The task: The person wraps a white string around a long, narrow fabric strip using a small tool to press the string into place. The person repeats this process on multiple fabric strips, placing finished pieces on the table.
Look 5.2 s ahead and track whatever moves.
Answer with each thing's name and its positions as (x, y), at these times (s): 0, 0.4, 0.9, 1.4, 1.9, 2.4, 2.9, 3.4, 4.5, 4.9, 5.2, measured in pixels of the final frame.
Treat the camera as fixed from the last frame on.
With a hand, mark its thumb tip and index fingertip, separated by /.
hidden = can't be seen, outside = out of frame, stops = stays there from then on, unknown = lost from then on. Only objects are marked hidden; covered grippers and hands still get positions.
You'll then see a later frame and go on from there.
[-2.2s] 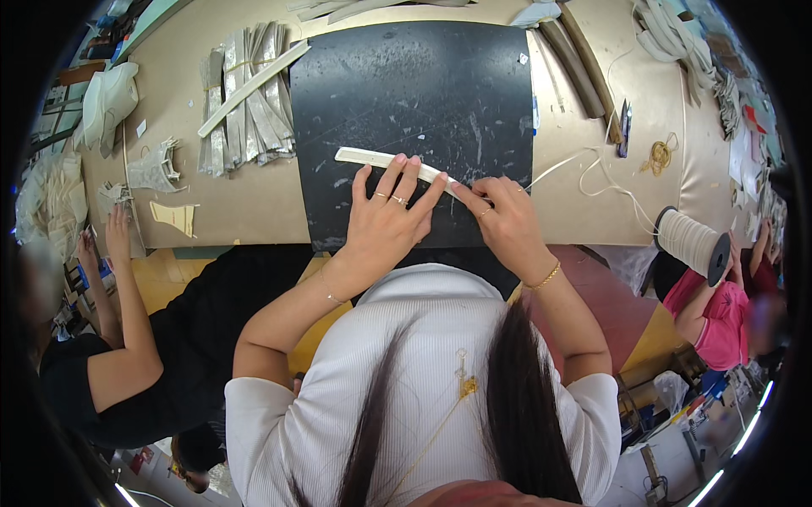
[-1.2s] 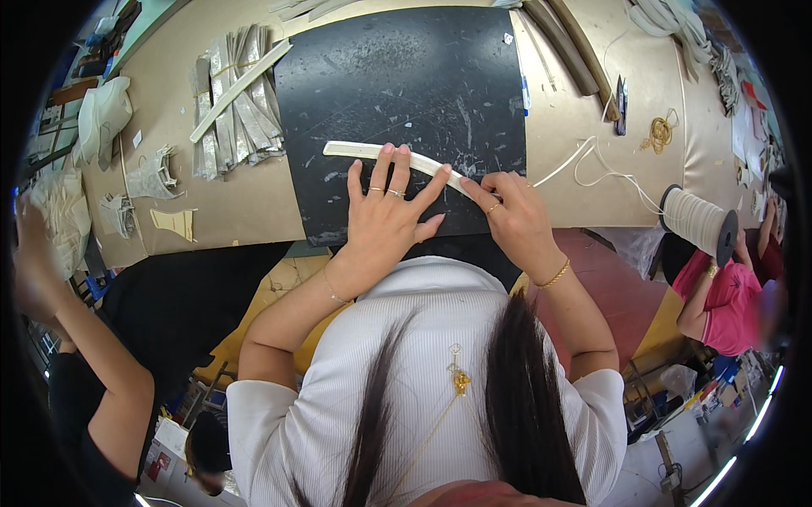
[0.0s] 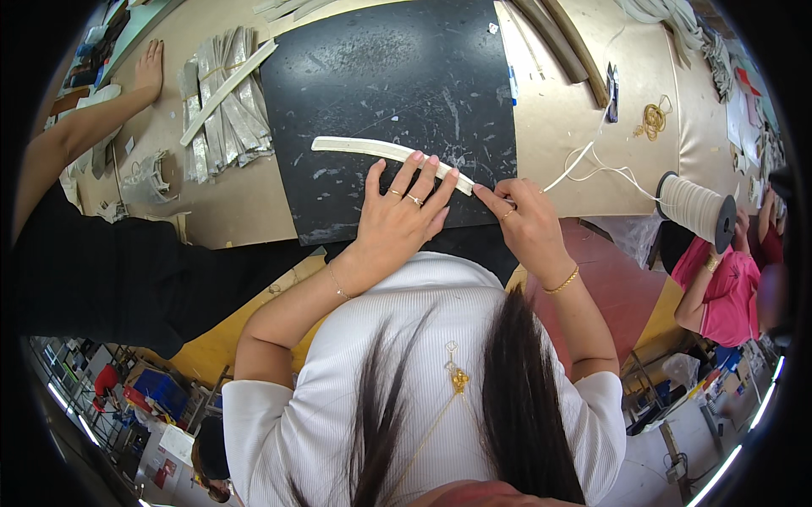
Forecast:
cream fabric strip: (396, 152) (397, 153) (394, 151) (380, 171) (387, 186) (371, 193) (360, 212) (408, 171) (375, 194) (377, 192) (380, 199)
white string: (580, 157) (587, 176) (598, 176) (567, 186) (566, 174) (573, 141) (552, 146) (534, 162) (570, 159) (574, 162) (550, 190)
left hand: (440, 213)/(454, 175) (448, 222)/(468, 187) (435, 186)/(441, 158) (439, 188)/(432, 178) (403, 186)/(403, 184) (390, 198)/(389, 195) (378, 211)/(378, 210) (430, 164)/(425, 164) (409, 187)/(405, 186) (411, 181)/(402, 182) (421, 180)/(409, 181)
right hand: (497, 208)/(478, 188) (495, 211)/(478, 187) (489, 199)/(478, 181) (552, 82)/(552, 72) (629, 125)/(640, 119) (692, 95)/(689, 105) (715, 67)/(724, 60) (553, 47)/(548, 31) unknown

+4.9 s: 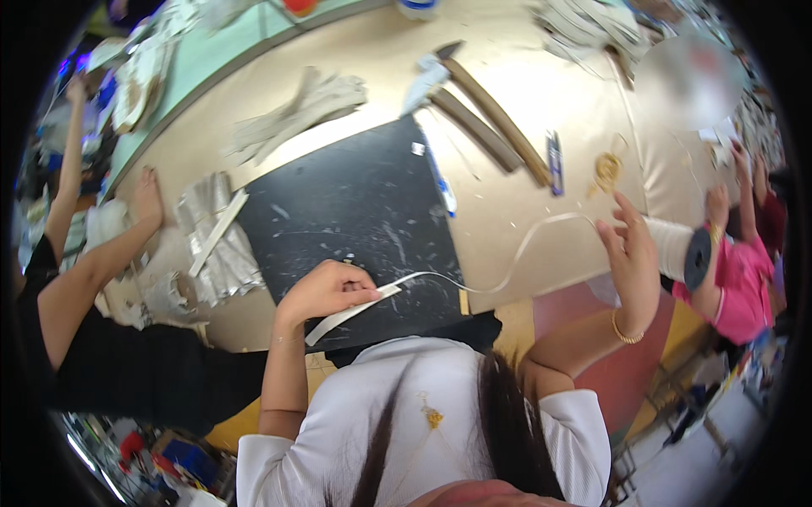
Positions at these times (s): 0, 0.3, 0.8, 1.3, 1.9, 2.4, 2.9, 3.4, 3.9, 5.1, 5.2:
cream fabric strip: (351, 308) (358, 312) (333, 311) (338, 300) (352, 281) (358, 299) (362, 309) (362, 310) (224, 228) (217, 230) (217, 230)
purple thread snips: (554, 164) (554, 164) (554, 164) (554, 164) (568, 134) (418, 277) (409, 275) (405, 274) (440, 247) (463, 223) (458, 223)
white string: (518, 253) (497, 285) (533, 233) (517, 268) (512, 280) (500, 274) (497, 275) (498, 267) (506, 265) (546, 237) (545, 237)
left hand: (377, 296)/(372, 295) (386, 293)/(378, 293) (371, 292)/(371, 281) (361, 287)/(353, 284) (378, 275)/(367, 258) (378, 279)/(378, 273) (382, 288)/(384, 285) (381, 289)/(383, 287) (233, 226)/(230, 220) (368, 98)/(367, 97) (394, 82)/(393, 81)
right hand: (600, 224)/(616, 195) (515, 195)/(512, 149) (360, 296)/(353, 276) (609, 218)/(626, 196) (557, 138)/(563, 123) (420, 286)/(413, 269) (406, 281)/(398, 273) (402, 280)/(397, 271) (415, 264)/(413, 257) (446, 224)/(453, 215) (444, 224)/(451, 217)

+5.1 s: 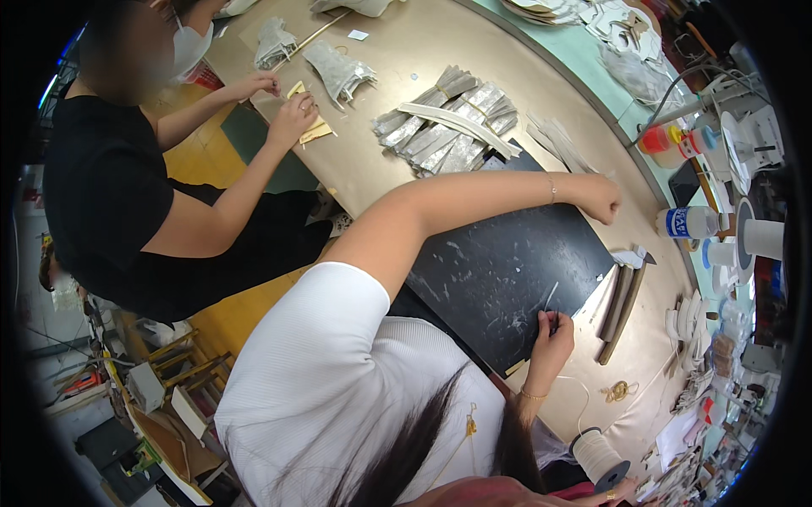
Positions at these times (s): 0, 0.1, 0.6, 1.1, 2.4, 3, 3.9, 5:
cream fabric strip: hidden (625, 238) (533, 268) (494, 260) (500, 258) (498, 254) stops
purple thread snips: (553, 324) (551, 322) (524, 324) (476, 269) (576, 299) (500, 236) (495, 252) (501, 237)
white string: (574, 380) (573, 380) (570, 368) (429, 251) hidden (567, 343) (567, 338) (564, 336)
left hand: (602, 216)/(599, 213) (626, 236)/(623, 232) (526, 253)/(523, 251) (480, 242)/(483, 240) (471, 294)/(490, 259) (458, 269)/(465, 230) (461, 240)/(463, 229) (449, 257)/(458, 224)
right hand: (544, 314)/(551, 314) (543, 312)/(549, 314) (514, 322)/(519, 315) (445, 267)/(446, 262) (561, 297)/(554, 294) (480, 232)/(479, 242) (474, 243)/(475, 245) (478, 230)/(476, 242)

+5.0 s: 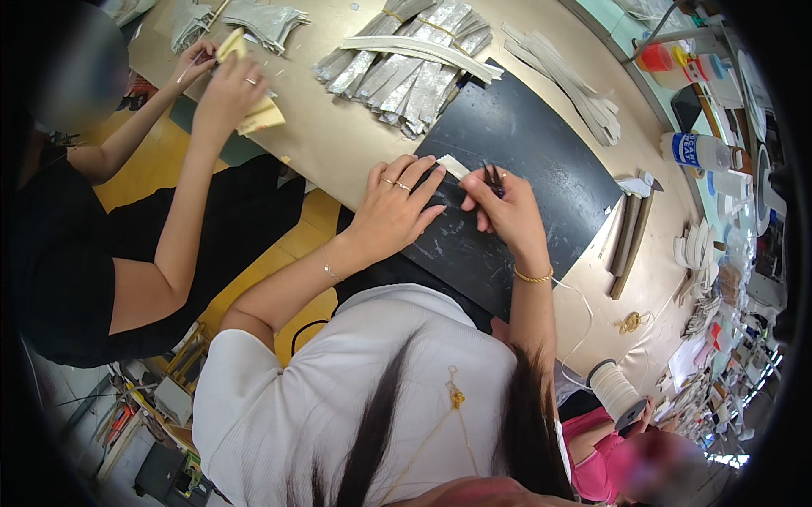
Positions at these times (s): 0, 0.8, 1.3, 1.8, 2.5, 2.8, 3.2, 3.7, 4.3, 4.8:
purple thread snips: (494, 181) (490, 170) (491, 173) (511, 191) (502, 200) (499, 200) (498, 198) (532, 230) (526, 230) (524, 230)
left hand: (436, 210)/(440, 172) (441, 211)/(447, 171) (441, 211)/(448, 172) (439, 210)/(450, 169) (446, 219)/(468, 183) (452, 227)/(476, 193) (460, 229)/(476, 192) (457, 228)/(479, 193) (466, 246)/(493, 211) (475, 250)/(501, 216)
right hand: (465, 176)/(464, 188) (471, 169)/(467, 182) (469, 174)/(467, 184) (491, 188)/(494, 206) (488, 194)/(491, 205) (485, 195)/(490, 203) (485, 191)/(492, 203) (513, 222)/(514, 233) stops

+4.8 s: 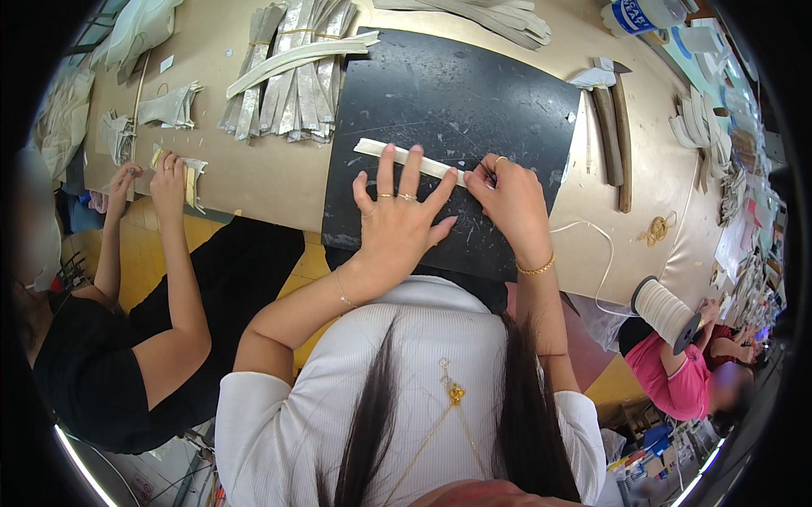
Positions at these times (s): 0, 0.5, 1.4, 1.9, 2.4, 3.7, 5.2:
cream fabric strip: (434, 167) (435, 168) (435, 169) (433, 170) (431, 169) (430, 192) (472, 202)
purple thread snips: (490, 176) (525, 193) (527, 198) (524, 196) (539, 209) hidden (527, 151)
white string: (586, 223) (600, 230) (602, 233) (602, 233) (608, 238) (607, 244) (591, 271)
left hand: (448, 218)/(454, 173) (453, 217)/(460, 175) (469, 234)/(486, 190) (482, 239)/(496, 193) (483, 238)/(497, 196) (471, 214)/(499, 190) (459, 170)/(478, 147)
right hand: (467, 176)/(477, 182) (498, 188)/(509, 197) (503, 190)/(516, 201) (503, 191)/(512, 198) (516, 202)/(522, 206) (510, 235)/(506, 203) (513, 153)/(524, 140)

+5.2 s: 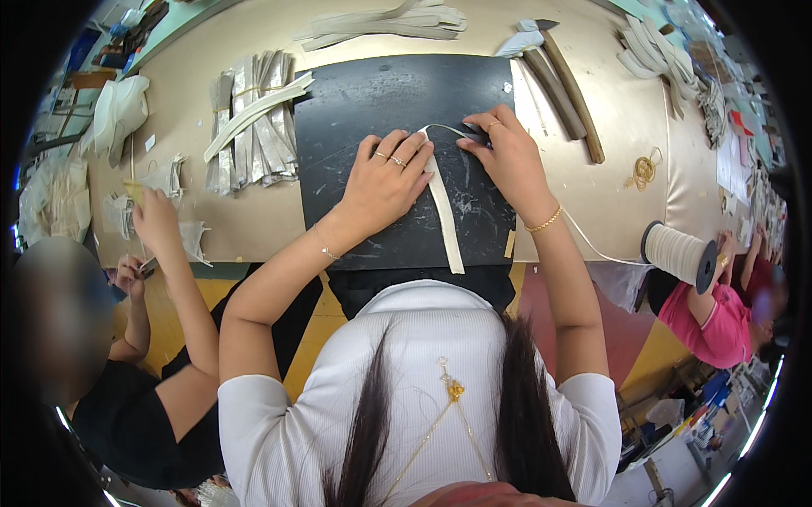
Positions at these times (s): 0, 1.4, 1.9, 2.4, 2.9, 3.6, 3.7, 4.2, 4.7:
purple thread snips: (477, 134) (426, 196) (427, 197) (426, 196) (423, 196) (456, 222) (456, 222) (454, 223) (449, 224)
white string: (577, 231) (561, 209) (561, 210) (564, 211) (567, 215) (574, 226) stops
left hand: (420, 173)/(430, 146) (412, 174)/(420, 147) (412, 174)/(423, 144) (401, 141)/(404, 116) (410, 126)/(414, 117) (399, 176)/(414, 148) (399, 178)/(414, 149) (407, 195)/(422, 166) (417, 209)/(431, 174)
right hand: (464, 141)/(472, 125) (444, 191)/(426, 156) (441, 192)/(427, 156) (442, 192)/(426, 156) (438, 186)/(427, 155) (468, 212)/(446, 182) (467, 211)/(444, 182) (468, 211)/(445, 182) (461, 209)/(443, 183)

